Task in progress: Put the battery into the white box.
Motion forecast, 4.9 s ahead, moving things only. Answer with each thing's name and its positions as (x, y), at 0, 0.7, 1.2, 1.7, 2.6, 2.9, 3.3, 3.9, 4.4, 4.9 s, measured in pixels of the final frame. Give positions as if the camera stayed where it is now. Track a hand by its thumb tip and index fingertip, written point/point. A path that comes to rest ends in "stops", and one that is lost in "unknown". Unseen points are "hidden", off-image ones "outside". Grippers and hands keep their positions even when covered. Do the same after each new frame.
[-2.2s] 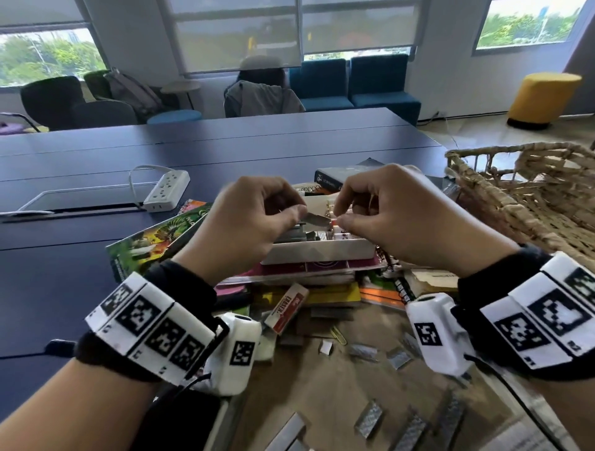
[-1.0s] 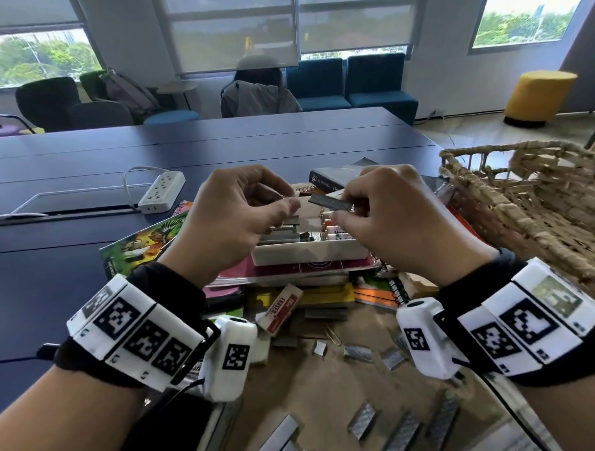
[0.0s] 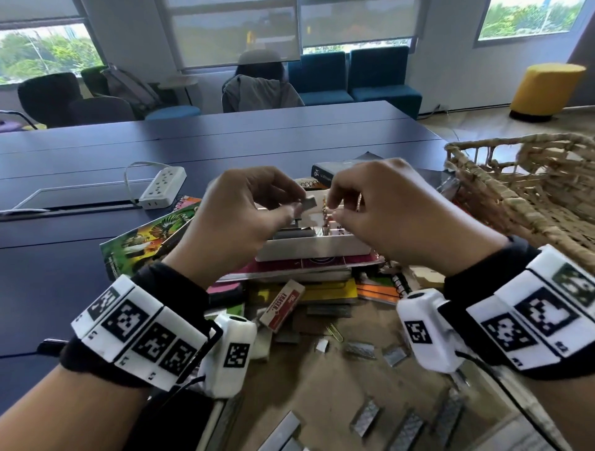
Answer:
short silver staple strip: (360, 349) (360, 349) hidden hidden (325, 197) hidden hidden hidden hidden hidden
tiny staple piece: (323, 345) (323, 345) hidden hidden hidden (305, 223) hidden hidden hidden hidden
short grey staple strip: (287, 338) (287, 338) (287, 338) (287, 338) (287, 338) (287, 338) (287, 338) (287, 338) (295, 310) (303, 280)
left hand: (304, 210)/(308, 200) (335, 265)/(329, 270) (321, 334)/(312, 310) (337, 316)/(331, 306) (311, 213)/(311, 198) (302, 204)/(304, 190) (295, 256)/(291, 256) (277, 307)/(268, 305) (300, 326)/(294, 318) (302, 336)/(306, 326)
right hand: (335, 210)/(331, 212) (337, 307)/(354, 291) (356, 344)/(355, 326) (363, 303)/(375, 294) (324, 207)/(330, 205) (322, 221)/(322, 216) (305, 305)/(321, 293) (322, 309)/(312, 301) (331, 300)/(340, 292) (349, 275)/(365, 276)

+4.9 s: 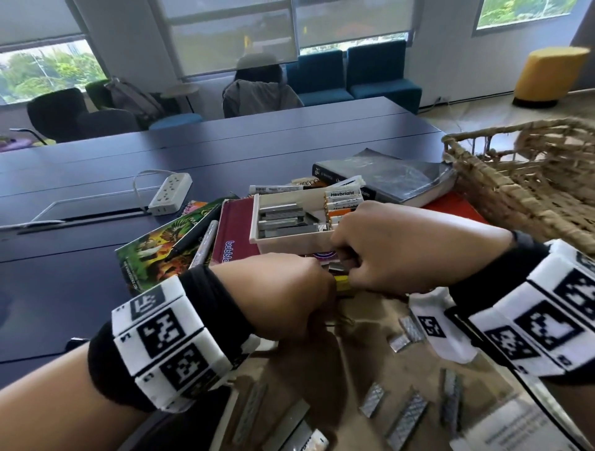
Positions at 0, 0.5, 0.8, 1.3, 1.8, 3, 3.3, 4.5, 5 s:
dark grey staple strip: hidden (331, 209) (335, 170) (331, 179) (321, 187) hidden hidden hidden hidden
short grey staple strip: (305, 274) (313, 241) (309, 231) (305, 217) (296, 208) hidden hidden hidden hidden
short grey staple strip: (255, 322) (255, 322) (255, 322) (255, 322) (255, 322) (255, 322) (254, 325) hidden (310, 224)
left hand: (309, 328)/(312, 319) (333, 261)/(329, 264) (307, 185)/(300, 185) (307, 204)/(310, 187) (299, 199)/(304, 187) (293, 237)/(277, 250) (277, 312)/(266, 308) (320, 237)/(312, 230) (307, 203)/(295, 205)
right hand: (350, 267)/(365, 267) (341, 219)/(352, 224) (339, 183)/(344, 189) (331, 194)/(329, 168) (319, 201)/(315, 176) (336, 313)/(350, 293) (345, 323)/(355, 302) (338, 330)/(350, 309) (335, 308)/(346, 307)

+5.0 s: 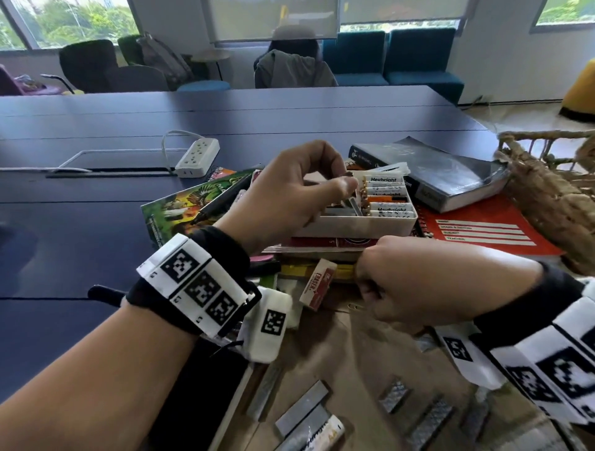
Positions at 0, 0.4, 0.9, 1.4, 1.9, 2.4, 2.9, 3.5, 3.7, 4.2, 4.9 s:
long grey staple strip: (302, 407) (302, 407) (302, 407) (302, 407) (302, 407) (302, 407) (302, 407) (302, 407) (302, 407) (296, 410) (340, 204)
left hand: (352, 182)/(339, 183) (357, 186)/(342, 188) (355, 189)/(346, 188) (353, 189)/(347, 184) (360, 194)/(346, 187) (365, 191)/(346, 181) (363, 190)/(352, 188) (372, 281)/(348, 282) (375, 316)/(349, 310) (345, 390)/(318, 370) (337, 181)/(324, 194)
right hand: (363, 297)/(376, 297) (354, 297)/(359, 301) (359, 242)/(363, 242) (370, 191)/(368, 194) (392, 290)/(392, 281) (423, 352)/(409, 331) (387, 297)/(395, 288) (358, 241)/(365, 235) (361, 230)/(372, 227) (364, 218)/(377, 214) (367, 179)/(381, 178)

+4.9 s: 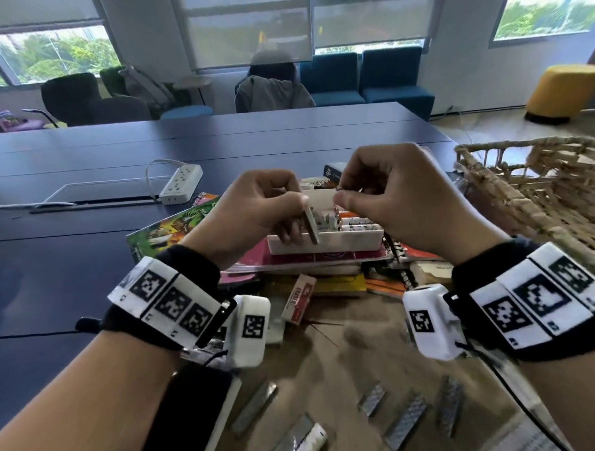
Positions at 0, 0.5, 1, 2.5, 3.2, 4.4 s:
medium silver staple strip: (372, 400) (372, 400) (372, 400) (372, 400) hidden (320, 296)
long grey staple strip: (311, 223) (316, 199) (315, 204) hidden hidden hidden
long grey staple strip: (254, 407) (254, 407) (254, 407) (254, 407) (248, 417) (323, 211)
left hand: (307, 202)/(296, 214) (300, 187)/(300, 198) (302, 191)/(307, 194) (333, 285)/(325, 294) (293, 399)/(300, 375) (314, 191)/(311, 188)
right hand: (333, 199)/(344, 197) (336, 213)/(335, 211) (337, 212)/(333, 209) (355, 385)/(342, 357) (349, 380)/(340, 357) (321, 296)/(322, 291)

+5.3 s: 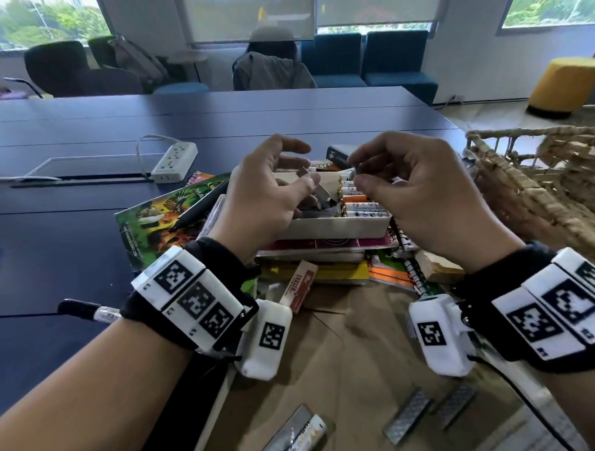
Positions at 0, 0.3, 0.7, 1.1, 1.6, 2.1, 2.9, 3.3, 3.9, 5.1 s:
medium silver staple strip: (351, 174) (351, 175) (350, 180) (347, 178) (339, 203) (340, 209) hidden hidden hidden hidden
left hand: (322, 172)/(310, 148) (315, 179)/(309, 164) (325, 196)/(336, 189) (313, 198)/(326, 177) (315, 202)/(331, 173) (319, 202)/(340, 177) (347, 223)/(347, 230) (367, 262)/(359, 271) (364, 259)/(356, 271) (413, 394)/(380, 371)
right hand: (355, 180)/(350, 166) (355, 182)/(352, 170) (351, 187)/(348, 176) (349, 181)/(349, 170) (355, 203)/(338, 195) (353, 205)/(334, 200) (368, 282)/(373, 282) (410, 333)/(398, 321) (396, 323)/(386, 303) (386, 220)/(382, 218)

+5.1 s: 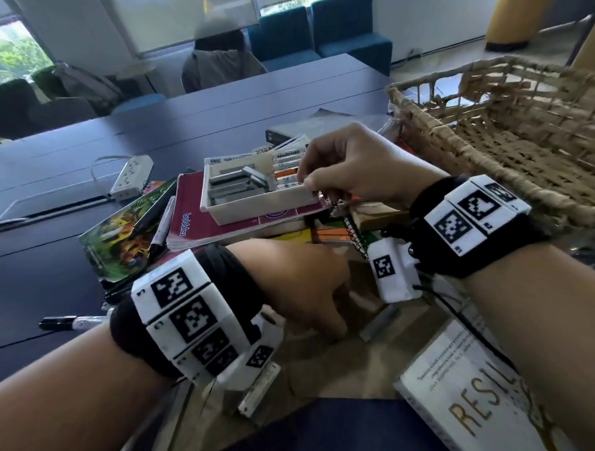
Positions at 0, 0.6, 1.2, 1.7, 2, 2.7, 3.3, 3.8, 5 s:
short silver staple strip: hidden hidden hidden (276, 158) (266, 152) (261, 159) hidden hidden hidden
long silver staple strip: hidden (325, 190) (247, 153) (261, 178) (250, 172) (250, 171) hidden hidden hidden
long silver staple strip: (379, 323) (379, 323) (379, 323) (379, 323) (379, 323) (379, 323) (379, 323) (379, 323) (376, 335)
left hand: (352, 325)/(325, 314) (323, 206)/(312, 213) (254, 151)/(250, 171) (261, 164)/(252, 160) (261, 172)/(266, 146) (257, 171)/(268, 138) (258, 174)/(265, 151) (261, 167)/(266, 150) (288, 388)/(253, 360)
right hand: (309, 184)/(306, 183) (308, 181)/(304, 180) (296, 168)/(295, 162) (288, 161)/(286, 151) (280, 158)/(278, 148) (278, 165)/(270, 154) (293, 195)/(288, 191) (296, 218)/(293, 216) (389, 341)/(364, 321)

